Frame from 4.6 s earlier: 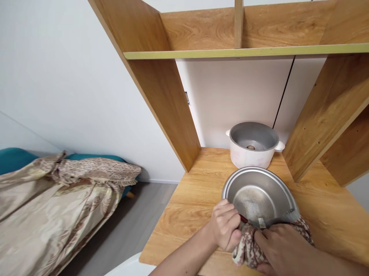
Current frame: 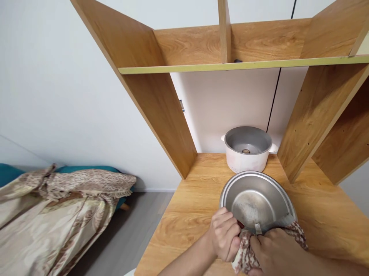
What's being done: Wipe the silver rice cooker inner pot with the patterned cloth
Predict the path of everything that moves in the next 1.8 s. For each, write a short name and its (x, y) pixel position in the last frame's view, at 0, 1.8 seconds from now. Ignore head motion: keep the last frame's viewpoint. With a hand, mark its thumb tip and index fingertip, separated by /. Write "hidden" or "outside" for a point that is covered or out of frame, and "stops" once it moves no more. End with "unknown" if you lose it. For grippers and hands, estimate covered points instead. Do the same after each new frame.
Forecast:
brown patterned cloth: (250, 251) (279, 235)
left hand: (236, 241)/(239, 241) (244, 251)/(237, 248)
right hand: (250, 275)/(256, 253) (255, 245)/(263, 253)

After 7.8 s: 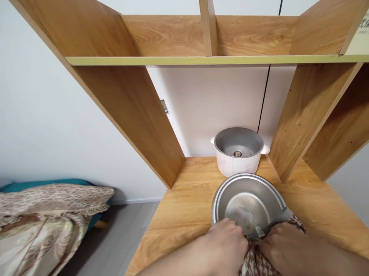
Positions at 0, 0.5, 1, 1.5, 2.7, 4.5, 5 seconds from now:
right hand: (261, 269)/(266, 263) (259, 261)/(264, 260) unknown

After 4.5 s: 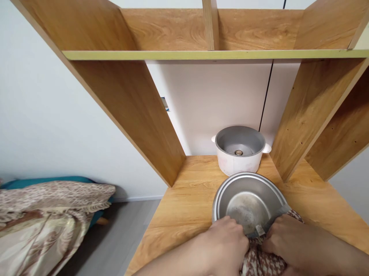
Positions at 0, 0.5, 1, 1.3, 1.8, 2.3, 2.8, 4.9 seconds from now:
brown patterned cloth: (263, 259) (262, 258) (262, 257) (260, 257) (257, 257) (255, 258) (255, 258) (258, 258)
left hand: outside/(232, 258) outside/(232, 258) outside/(231, 259) (241, 274)/(232, 260) (242, 269)/(234, 261) (235, 275)/(234, 259) outside/(234, 259) (240, 274)/(232, 261)

